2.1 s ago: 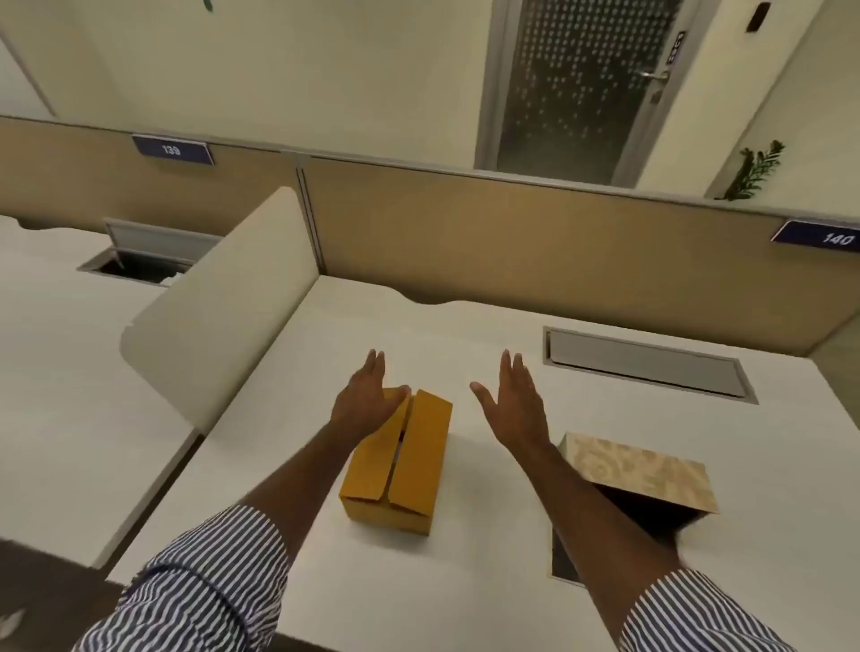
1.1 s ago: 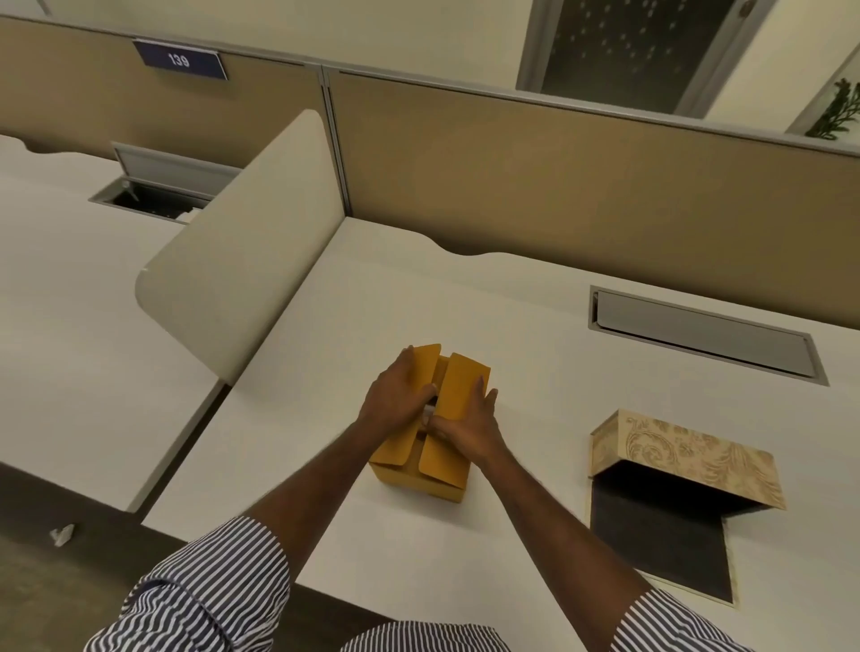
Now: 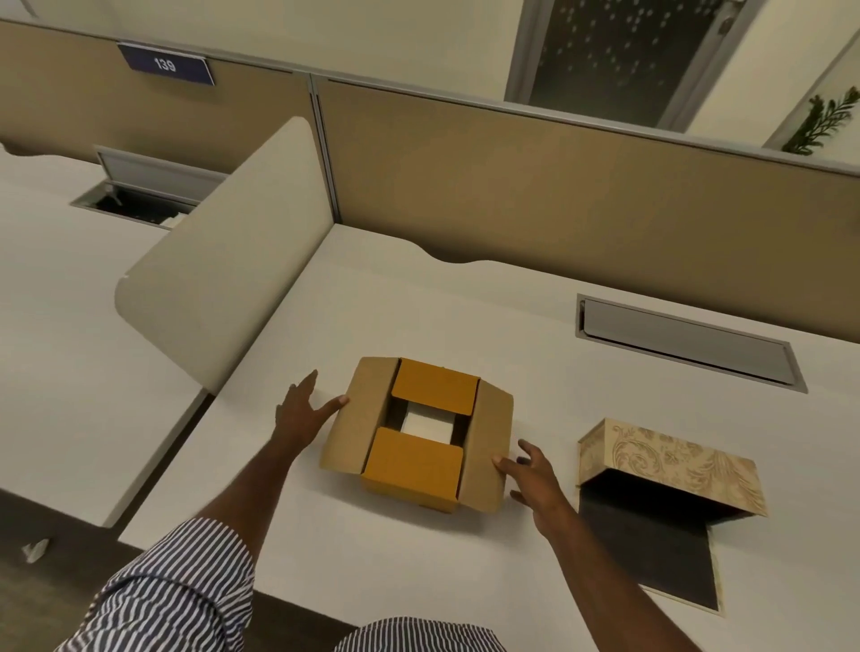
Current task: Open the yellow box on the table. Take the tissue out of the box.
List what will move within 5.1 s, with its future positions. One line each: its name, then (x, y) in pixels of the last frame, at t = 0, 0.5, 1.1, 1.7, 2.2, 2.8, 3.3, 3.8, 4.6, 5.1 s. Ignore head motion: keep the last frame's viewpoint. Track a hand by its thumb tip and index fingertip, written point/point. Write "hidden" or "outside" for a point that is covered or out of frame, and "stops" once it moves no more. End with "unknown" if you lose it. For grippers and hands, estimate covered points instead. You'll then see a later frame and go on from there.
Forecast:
stack of white tissues: (429, 425) (429, 425) (429, 425) (429, 425) (429, 425) (431, 425) (426, 432) (432, 438) (454, 392) (503, 397)
left hand: (345, 398)/(314, 372) (373, 379)/(357, 325) (423, 404)/(440, 340) (434, 343)/(414, 285) (430, 354)/(402, 297) (450, 419)/(416, 391) (441, 431)/(403, 427) (452, 434)/(409, 425) (474, 413)/(432, 373) (513, 425)/(491, 369)
right hand: (495, 457)/(519, 441) (508, 421)/(524, 385) (432, 446)/(444, 434) (416, 519)/(417, 469) (415, 517)/(420, 440) (443, 390)/(448, 359) (447, 375)/(451, 355) (453, 370)/(461, 348) (503, 324)/(499, 301) (508, 437)/(455, 322)

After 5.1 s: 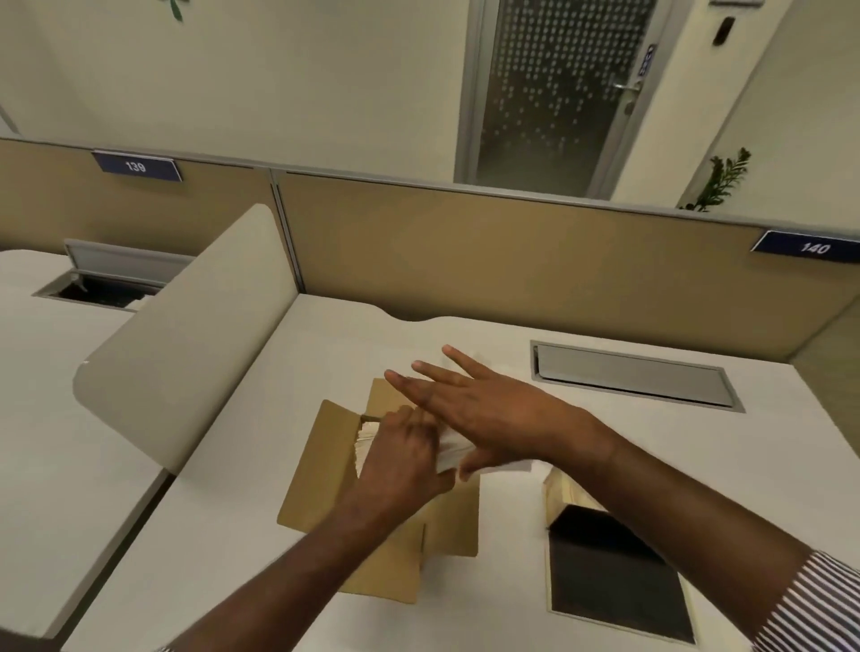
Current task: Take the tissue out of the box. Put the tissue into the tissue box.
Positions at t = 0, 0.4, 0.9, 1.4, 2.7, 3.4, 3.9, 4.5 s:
stack of white tissues: (450, 444) (522, 459) (637, 580) (635, 584) (628, 578) (626, 570) (625, 567) (619, 560)
left hand: (465, 470)/(441, 418) (520, 493)/(515, 430) (627, 616)/(620, 541) (614, 619)/(615, 551) (589, 604)/(572, 520) (596, 590)/(555, 520) (592, 544)/(527, 496) (584, 527)/(521, 494)
right hand: (458, 482)/(395, 377) (530, 498)/(496, 386) (668, 609)/(650, 508) (671, 624)/(659, 526) (695, 626)/(694, 541) (697, 604)/(718, 562) (697, 577)/(712, 561) (687, 562)/(701, 553)

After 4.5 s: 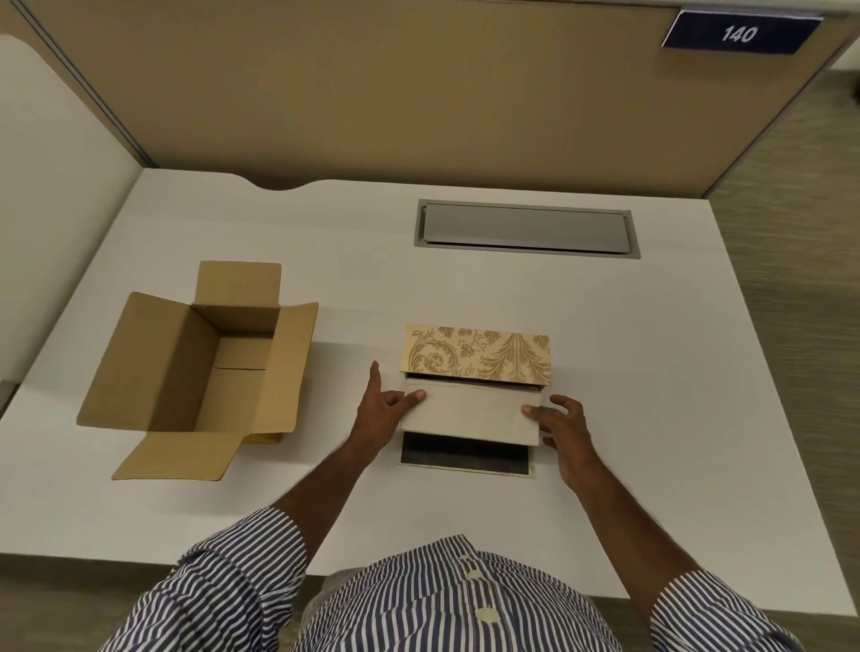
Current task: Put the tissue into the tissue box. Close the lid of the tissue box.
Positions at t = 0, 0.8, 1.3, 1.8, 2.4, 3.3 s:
beige patterned tissue box: (474, 370) (474, 370) (474, 370) (475, 367) (472, 406) (472, 427)
left hand: (422, 390)/(374, 365) (424, 384)/(380, 367) (380, 362)/(372, 359) (402, 318)/(408, 357) (402, 380)/(383, 369) (402, 453)/(362, 407)
right hand: (522, 410)/(545, 399) (519, 405)/(543, 399) (566, 383)/(566, 380) (537, 325)/(549, 354) (546, 390)/(534, 394) (531, 465)/(536, 433)

